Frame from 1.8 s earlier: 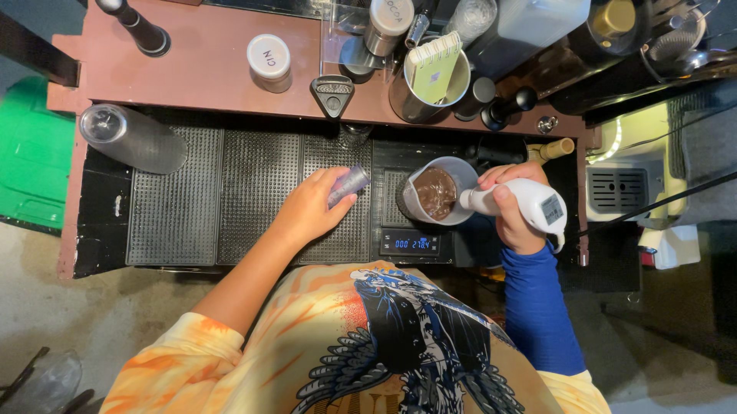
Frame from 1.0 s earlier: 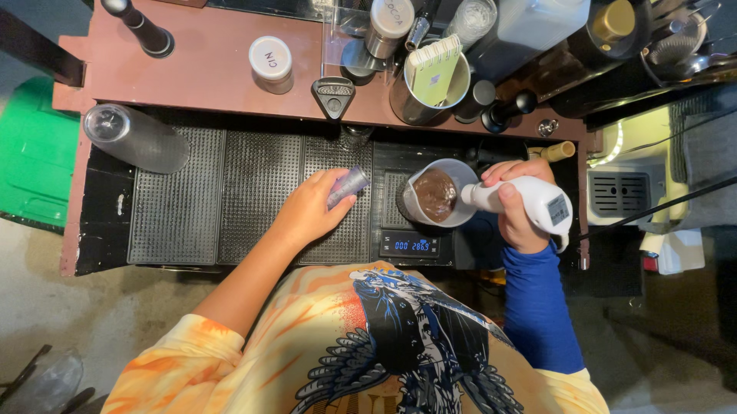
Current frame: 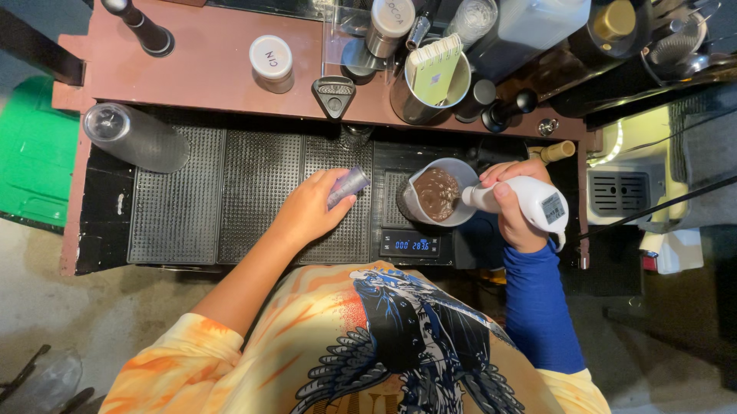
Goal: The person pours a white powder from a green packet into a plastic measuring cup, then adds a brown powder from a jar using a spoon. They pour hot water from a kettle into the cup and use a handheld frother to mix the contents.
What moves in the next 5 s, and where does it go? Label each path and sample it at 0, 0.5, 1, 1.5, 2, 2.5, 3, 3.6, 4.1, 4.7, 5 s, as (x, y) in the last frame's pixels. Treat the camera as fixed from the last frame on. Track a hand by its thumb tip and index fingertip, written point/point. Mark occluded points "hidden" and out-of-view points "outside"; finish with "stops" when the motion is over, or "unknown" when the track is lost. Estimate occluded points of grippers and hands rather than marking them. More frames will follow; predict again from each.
white handheld frother: (526, 201) (524, 205) (522, 203) (528, 203) (495, 190) (487, 192) (497, 191) (494, 184) (529, 196) stops
right hand: (496, 188)/(506, 178) (492, 193)/(501, 181) (492, 188)/(500, 179) (498, 189)/(507, 178) (459, 174)/(472, 166) (452, 185)/(460, 177) (459, 178)/(471, 172) (457, 166)/(471, 161) (492, 176)/(506, 170) (487, 187)/(500, 179) (491, 181)/(505, 175)

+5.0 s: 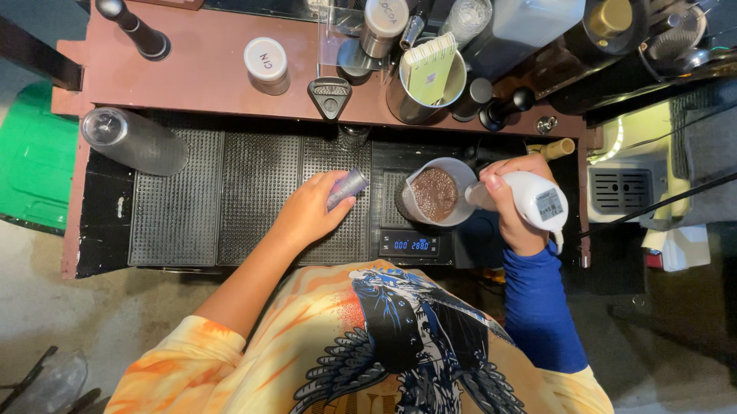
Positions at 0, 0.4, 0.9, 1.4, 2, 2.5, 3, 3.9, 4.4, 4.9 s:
white handheld frother: (527, 198) (517, 200) (529, 204) (532, 211) (530, 214) (528, 212) (483, 193) (497, 194) (485, 184) (523, 204)
right hand: (488, 179)/(503, 173) (479, 183)/(492, 173) (495, 187)/(506, 179) (497, 192)/(506, 183) (496, 198)/(506, 186) (492, 194)/(503, 185) (447, 178)/(458, 173) (458, 180)/(470, 175) (448, 171)/(458, 164) (482, 187)/(493, 182)

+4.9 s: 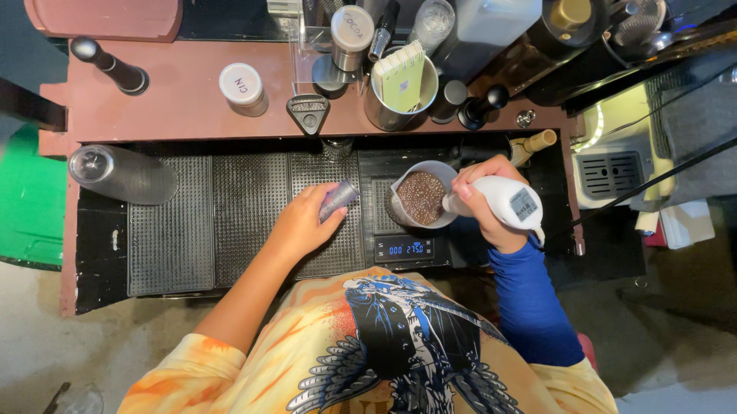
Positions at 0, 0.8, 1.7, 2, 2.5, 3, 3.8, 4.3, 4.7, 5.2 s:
white handheld frother: (503, 201) (472, 205) (506, 210) (502, 206) (515, 217) (509, 215) (509, 214) (516, 215) (510, 218) (510, 218)
right hand: (462, 188)/(472, 182) (434, 196)/(444, 190) (467, 198)/(474, 188) (463, 191)/(473, 184) (475, 200)/(488, 187) (469, 200)/(484, 189) (470, 196)/(485, 186) (478, 198)/(492, 189) (468, 199)/(484, 191) (468, 201)/(483, 193)

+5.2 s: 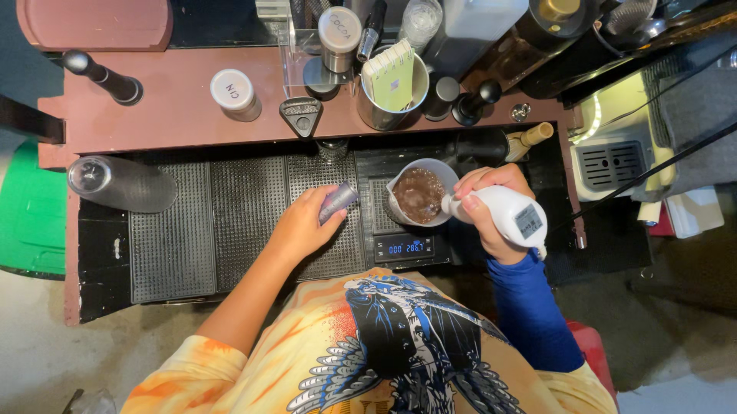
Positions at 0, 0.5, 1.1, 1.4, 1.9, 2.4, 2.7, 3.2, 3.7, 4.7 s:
white handheld frother: (507, 213) (506, 211) (463, 205) (454, 191) (476, 202) (469, 190) (476, 199) (499, 210) (505, 207) (492, 198)
right hand: (464, 197)/(479, 189) (465, 193)/(481, 183) (427, 194)/(440, 186) (417, 175)/(432, 168) (436, 188)/(450, 182) (430, 173)/(447, 167) (441, 181)/(455, 177) (459, 190)/(476, 183) (465, 187)/(480, 181) (446, 184)/(463, 177)

